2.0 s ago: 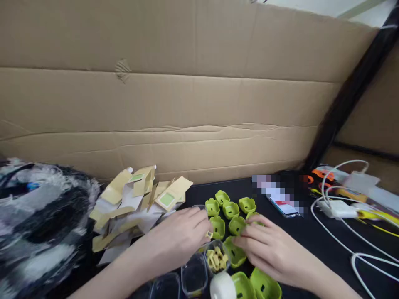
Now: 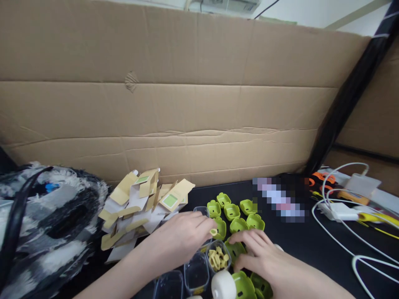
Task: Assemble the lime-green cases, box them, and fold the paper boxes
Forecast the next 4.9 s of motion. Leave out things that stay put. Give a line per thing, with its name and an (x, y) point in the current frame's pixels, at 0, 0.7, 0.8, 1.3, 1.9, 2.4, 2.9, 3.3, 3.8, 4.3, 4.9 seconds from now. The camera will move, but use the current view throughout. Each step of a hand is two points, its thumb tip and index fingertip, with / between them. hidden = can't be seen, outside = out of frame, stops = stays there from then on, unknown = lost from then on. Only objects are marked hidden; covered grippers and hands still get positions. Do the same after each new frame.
lime-green case shell: (244, 287) (249, 234) (249, 229) (247, 226) (236, 250) (238, 254) (237, 259) (236, 261) (239, 264) (242, 261) (242, 260)
small yellow plastic clip: (213, 232) (210, 225) (212, 224) (219, 229) (229, 249) (232, 252) (231, 257) (232, 260) (233, 261) (232, 257) (233, 256)
left hand: (208, 232)/(211, 237) (210, 225)/(205, 231) (211, 225)/(207, 228) (219, 231)/(222, 231) (232, 250)/(230, 251) (234, 256)/(232, 253) (234, 258)/(230, 257) (235, 261)/(231, 262) (237, 264)/(233, 267) (238, 275)/(233, 259) (236, 258)/(230, 257)
right hand: outside/(236, 280) (252, 253)/(242, 222) (252, 235)/(238, 215) (246, 242)/(237, 213) (235, 271)/(231, 234) (235, 273)/(232, 237) (234, 279)/(232, 242) (232, 282)/(233, 246) (235, 287)/(234, 248) (236, 285)/(235, 247) (239, 282)/(236, 245)

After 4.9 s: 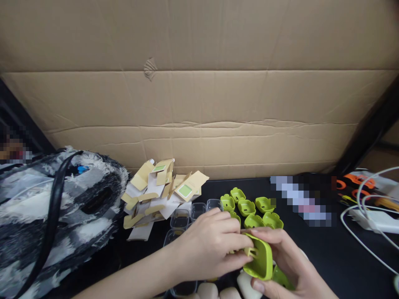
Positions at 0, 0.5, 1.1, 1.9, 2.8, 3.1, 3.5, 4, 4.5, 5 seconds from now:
lime-green case shell: (260, 257) (259, 258) (258, 260) (258, 263) (256, 241) (259, 244) (259, 249) (258, 251) (256, 254) (255, 260)
small yellow plastic clip: (250, 252) (249, 254) (249, 255) (253, 259) (254, 240) (256, 245) (258, 251) (257, 251) (255, 252) hidden
left hand: (253, 254)/(246, 252) (254, 253)/(243, 255) (252, 254)/(243, 257) (257, 259)/(243, 259) (259, 245)/(257, 223) (258, 252)/(254, 233) (258, 258)/(250, 244) (259, 257)/(246, 243) (254, 257)/(245, 246) (254, 263)/(244, 252)
right hand: (254, 277)/(252, 240) (253, 281)/(252, 241) (252, 283)/(252, 242) (253, 284)/(251, 243) (256, 262)/(251, 221) (259, 250)/(258, 234) (257, 253)/(258, 237) (258, 252)/(259, 240) (254, 252)/(256, 245) (253, 260)/(257, 256)

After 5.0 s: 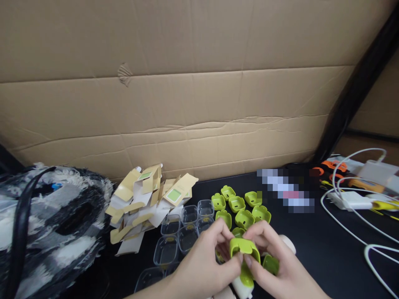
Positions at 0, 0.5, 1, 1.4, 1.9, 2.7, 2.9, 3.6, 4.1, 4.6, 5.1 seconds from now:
lime-green case shell: (244, 256) (245, 258) (245, 263) (246, 266) (248, 265) (252, 248) (275, 208) (287, 214) (282, 220) stops
lime-green case shell: (261, 214) (261, 214) (261, 214) (261, 214) (261, 214) (261, 214) (261, 214) (261, 214) (261, 214) (263, 208) (246, 239)
small yellow plastic clip: hidden hidden hidden hidden hidden hidden hidden hidden (231, 247) (233, 235) (231, 225)
left hand: (243, 259)/(233, 250) (241, 259)/(233, 252) (240, 264)/(233, 258) (238, 269)/(231, 264) (241, 267)/(238, 262) (244, 252)/(240, 232) (232, 232)/(235, 227) (232, 254)/(232, 249) (230, 250)/(232, 249) (232, 239)/(234, 239) (234, 232)/(231, 230)
right hand: (243, 257)/(246, 252) (241, 259)/(247, 253) (241, 265)/(248, 258) (246, 271)/(249, 262) (247, 272)/(252, 259) (257, 228)/(251, 226) (276, 199)/(278, 201) (283, 207)/(288, 207) (270, 215)/(274, 204) (265, 215)/(266, 204) (253, 253)/(243, 226)

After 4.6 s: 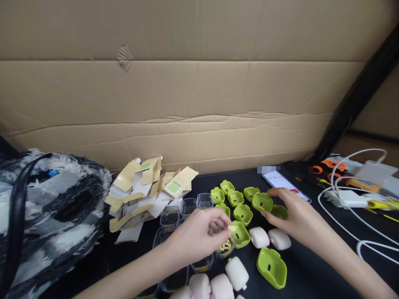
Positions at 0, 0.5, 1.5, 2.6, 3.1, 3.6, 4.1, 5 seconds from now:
lime-green case shell: (262, 203) (246, 231) (248, 236) (248, 248) (248, 250) (247, 255) (253, 228) (248, 232)
small yellow plastic clip: (232, 228) (231, 218) hidden (240, 247) (239, 248) (239, 252) (250, 228) (246, 238)
left hand: (230, 232)/(233, 232) (233, 225)/(231, 222) (235, 234)/(248, 232) (241, 243)/(242, 246) (239, 244)/(240, 248) (243, 248)/(240, 252) (245, 240)/(240, 216) (239, 244)/(240, 222)
right hand: (263, 210)/(265, 199) (250, 245)/(242, 219) (249, 253)/(243, 225) (247, 264)/(240, 233) (247, 267)/(240, 237) (247, 272)/(238, 241) (247, 244)/(256, 222) (252, 238)/(248, 223)

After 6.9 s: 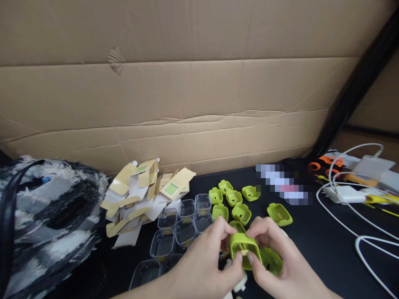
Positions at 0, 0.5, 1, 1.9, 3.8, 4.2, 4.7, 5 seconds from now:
lime-green case shell: (245, 249) (244, 252) (243, 253) (242, 256) (266, 194) stops
lime-green case shell: (251, 193) (251, 193) (251, 193) (251, 193) (251, 193) (249, 193) (258, 190) (248, 199)
left hand: (238, 257)/(238, 244) (235, 259)/(236, 248) (234, 259)/(233, 250) (231, 260)/(232, 254) (195, 235)/(211, 235) (222, 247)/(220, 244) (221, 246)/(219, 245) (216, 242)/(220, 239)
right hand: (249, 253)/(249, 245) (251, 254)/(250, 248) (251, 255)/(248, 253) (249, 254)/(245, 254) (258, 185)/(258, 179) (247, 194)/(246, 186) (250, 193)/(253, 179) (246, 208)/(247, 189)

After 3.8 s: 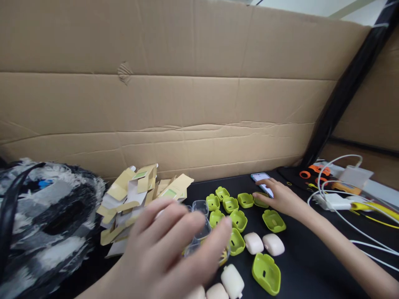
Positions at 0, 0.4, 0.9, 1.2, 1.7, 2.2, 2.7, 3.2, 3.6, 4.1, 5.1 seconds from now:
lime-green case shell: (246, 200) (245, 199) (254, 194) (244, 203) (242, 207) (245, 219) (247, 224) (241, 206) (233, 213) (235, 213) (232, 216)
small yellow plastic clip: hidden hidden (216, 248) (213, 247) (220, 217) (234, 208) (237, 215) (234, 217) (234, 224) (234, 222) (235, 227)
left hand: (194, 239)/(210, 239) (219, 254)/(217, 251) (218, 253)/(216, 252) (213, 249)/(217, 246) (213, 223)/(217, 218) (229, 217)/(238, 210) (234, 219)/(241, 216) (233, 221)/(239, 219) (233, 226)/(238, 228) (236, 226)/(240, 224) (237, 231)/(240, 225)
right hand: (254, 192)/(254, 186) (244, 201)/(242, 193) (246, 200)/(249, 186) (243, 214)/(243, 196) (242, 217)/(241, 197) (243, 223)/(239, 203) (242, 239)/(240, 215) (249, 226)/(239, 204) (251, 236)/(234, 212) stops

